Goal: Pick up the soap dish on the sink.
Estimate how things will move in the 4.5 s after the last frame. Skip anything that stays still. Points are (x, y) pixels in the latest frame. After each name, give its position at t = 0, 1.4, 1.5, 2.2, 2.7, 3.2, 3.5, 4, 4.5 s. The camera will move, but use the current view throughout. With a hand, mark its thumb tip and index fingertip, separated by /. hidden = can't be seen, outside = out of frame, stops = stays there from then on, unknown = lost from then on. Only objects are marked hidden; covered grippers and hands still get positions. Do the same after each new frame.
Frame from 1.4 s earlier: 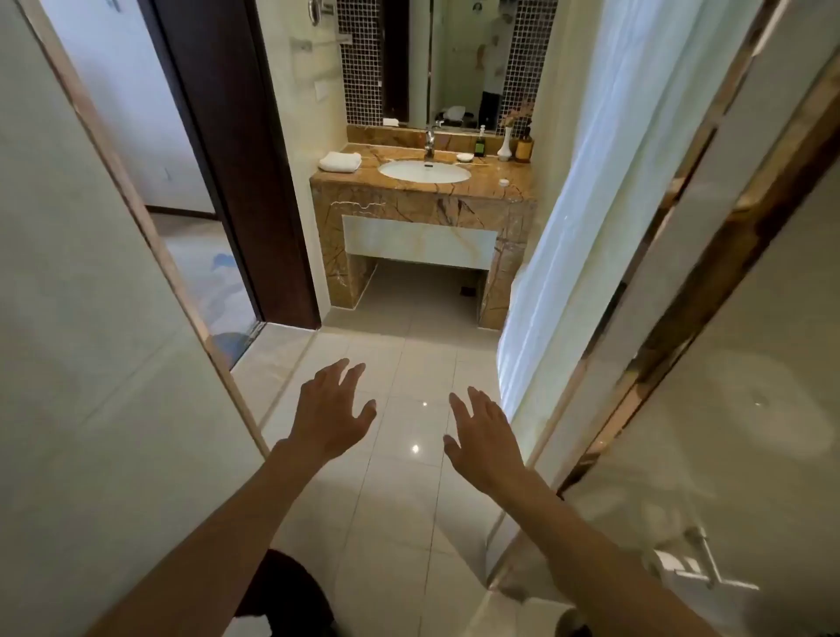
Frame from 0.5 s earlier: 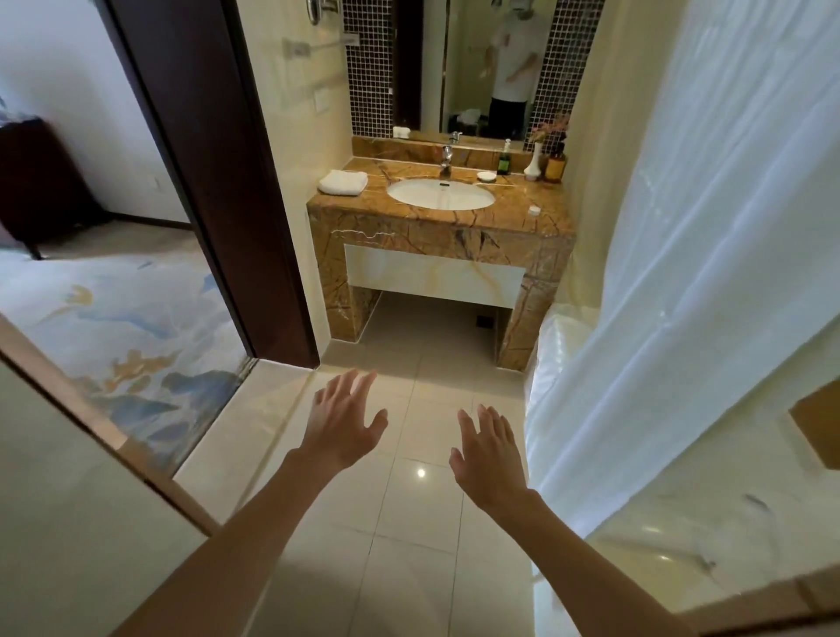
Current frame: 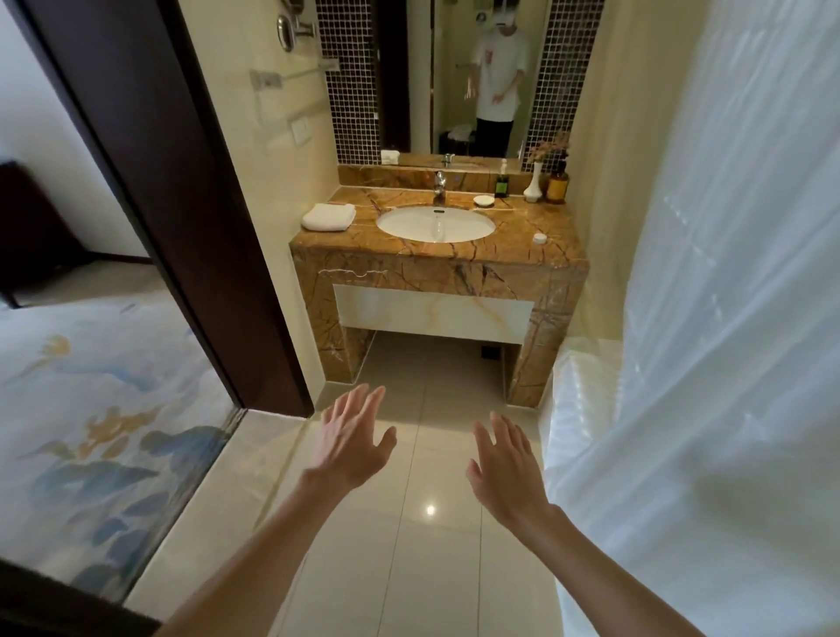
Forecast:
left hand: (395, 425)/(380, 381) (416, 234)/(411, 214) (423, 225)/(418, 208) (445, 191)/(442, 180) (466, 180)/(465, 169) (486, 180)/(483, 171) (494, 181)/(491, 172) (489, 187)/(485, 178) (473, 192)/(472, 195)
right hand: (474, 478)/(479, 440) (454, 251)/(462, 235) (459, 243)/(468, 228) (475, 214)/(481, 198) (493, 196)/(499, 184) (506, 193)/(511, 182) (513, 195)/(517, 184) (512, 197)/(515, 187) (503, 193)/(504, 192)

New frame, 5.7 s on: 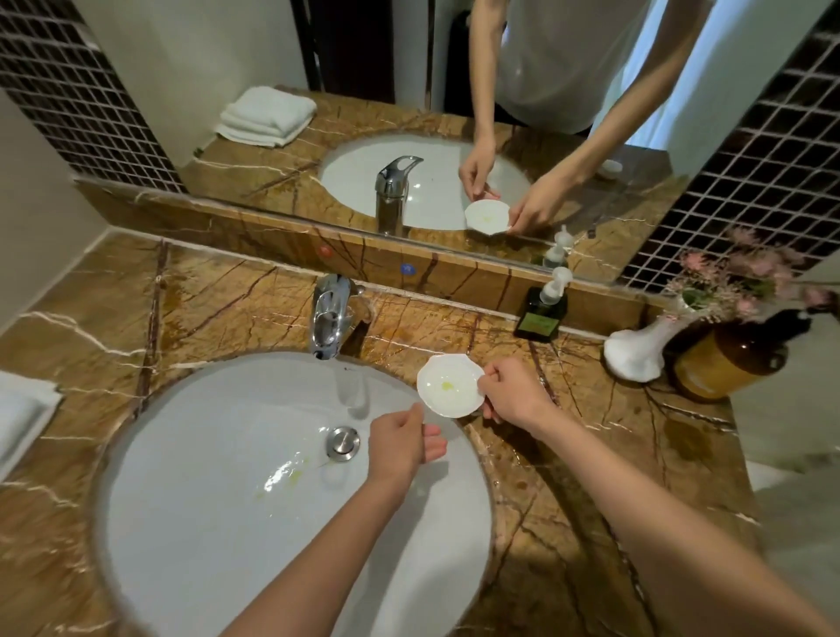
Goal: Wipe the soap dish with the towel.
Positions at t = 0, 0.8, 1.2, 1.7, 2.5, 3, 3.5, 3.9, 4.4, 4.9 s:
small white soap dish: (450, 385) (369, 428) (365, 436) (324, 442) (90, 411) (68, 413) (42, 425) (43, 415) (11, 426) hidden
folded white towel: (21, 418) (21, 418) (21, 418) (21, 418) (21, 418) outside outside outside stops
left hand: (416, 403)/(431, 422) (195, 506)/(203, 490) (198, 501)/(202, 482) (149, 489)/(149, 466) outside outside outside outside/(2, 405) outside outside
right hand: (487, 381)/(486, 392) (392, 417)/(395, 422) (384, 420)/(368, 410) (350, 438)/(349, 449) (110, 408)/(106, 415) (84, 404)/(84, 408) (38, 415)/(33, 420) (40, 410)/(33, 417) outside (24, 406)/(3, 431)

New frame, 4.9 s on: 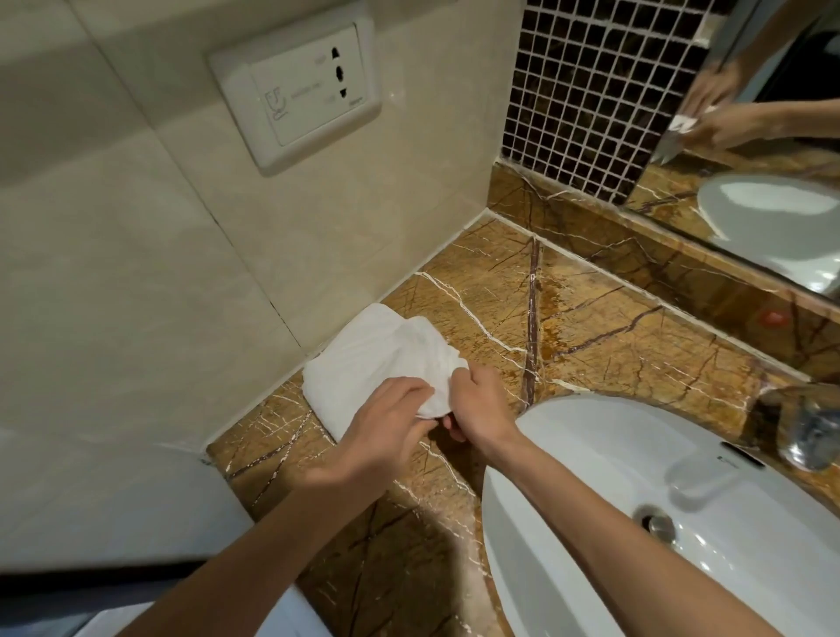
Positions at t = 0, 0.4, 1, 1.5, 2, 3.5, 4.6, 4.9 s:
small white soap dish: hidden hidden hidden (431, 391) (464, 374) (450, 402) (465, 394) (501, 413)
left hand: (428, 411)/(428, 378) (413, 419)/(427, 398) (430, 415)/(434, 395) (404, 393)/(419, 379) (394, 374)/(389, 364) (407, 411)/(435, 372) (416, 375)/(425, 356) (478, 366)/(492, 385)
right hand: (459, 377)/(443, 395) (462, 375)/(456, 386) (469, 371)/(452, 376) (428, 393)/(430, 386) (487, 372)/(479, 375) (448, 409)/(444, 404) (483, 405)/(473, 413) (549, 427)/(520, 403)

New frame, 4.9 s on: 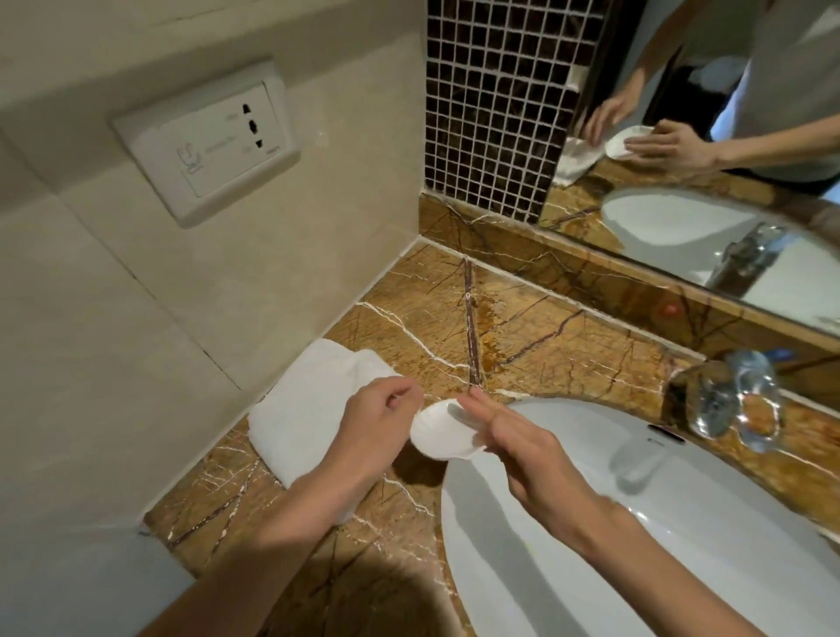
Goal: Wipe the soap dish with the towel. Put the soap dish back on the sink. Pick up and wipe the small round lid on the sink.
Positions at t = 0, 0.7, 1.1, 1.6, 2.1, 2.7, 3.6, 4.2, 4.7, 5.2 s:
small white soap dish: (448, 429) (579, 455) (756, 557) outside outside outside outside stops
left hand: (420, 387)/(435, 403) (554, 454)/(559, 442) (733, 520)/(718, 518) outside outside (833, 466)/(836, 483) outside/(830, 450) outside outside outside
right hand: (493, 436)/(462, 417) (631, 470)/(612, 459) (824, 587)/(799, 587) outside outside outside outside outside outside outside

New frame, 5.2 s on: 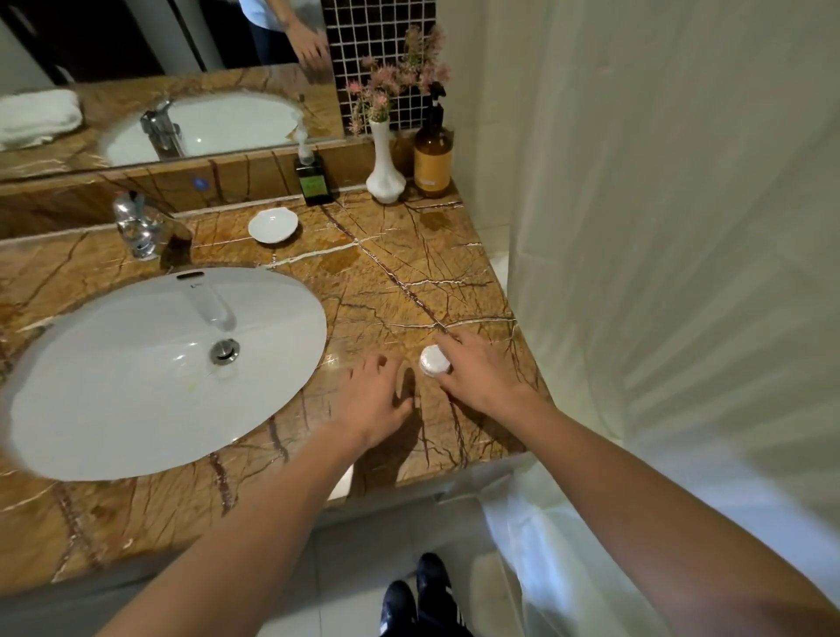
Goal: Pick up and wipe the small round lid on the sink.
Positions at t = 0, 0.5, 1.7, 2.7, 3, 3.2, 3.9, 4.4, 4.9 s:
small round white lid: (436, 359) (445, 354) (353, 292) (294, 225) (311, 222) (314, 223) (270, 220) stops
small round white disc: hidden (429, 363) (284, 291) (255, 225) (274, 224) (280, 223) (259, 225) hidden hidden
left hand: (414, 397)/(403, 349) (435, 379)/(420, 339) (301, 295)/(284, 268) (262, 227)/(248, 205) (282, 229)/(268, 208) (287, 229)/(273, 208) (256, 228)/(250, 207) (260, 236)/(253, 213) (271, 228)/(259, 217)
right hand: (437, 374)/(436, 338) (439, 361)/(434, 322) (346, 301)/(341, 278) (286, 228)/(283, 210) (304, 227)/(302, 210) (306, 227)/(305, 210) (267, 226)/(261, 201) (270, 237)/(260, 206) (279, 232)/(270, 205)

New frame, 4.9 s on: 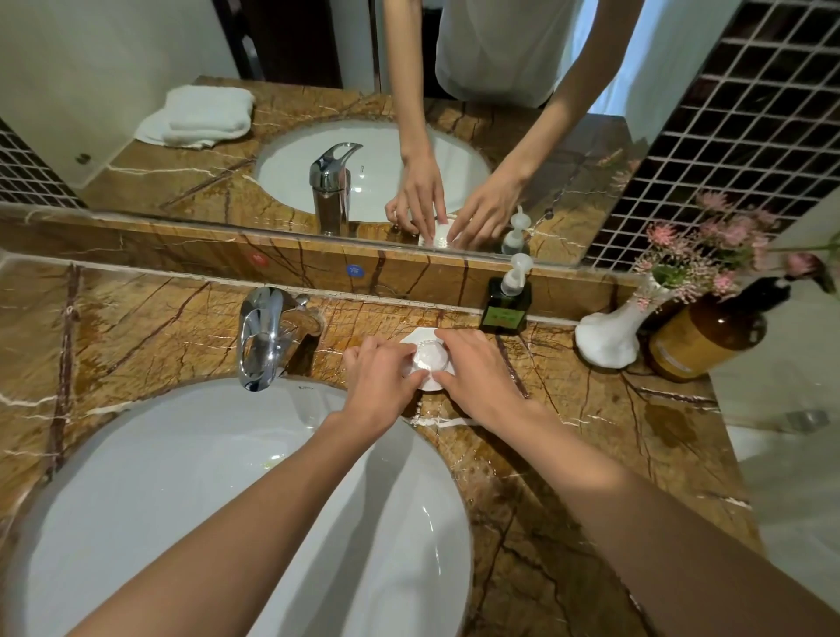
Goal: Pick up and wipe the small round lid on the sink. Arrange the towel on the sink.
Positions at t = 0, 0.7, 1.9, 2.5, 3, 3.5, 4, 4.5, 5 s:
left hand: (427, 363)/(414, 338) (427, 365)/(415, 335) (305, 453)/(298, 409) outside outside outside outside outside outside
right hand: (435, 370)/(435, 327) (437, 368)/(436, 328) (331, 452)/(319, 398) (42, 626)/(26, 546) outside outside outside outside outside

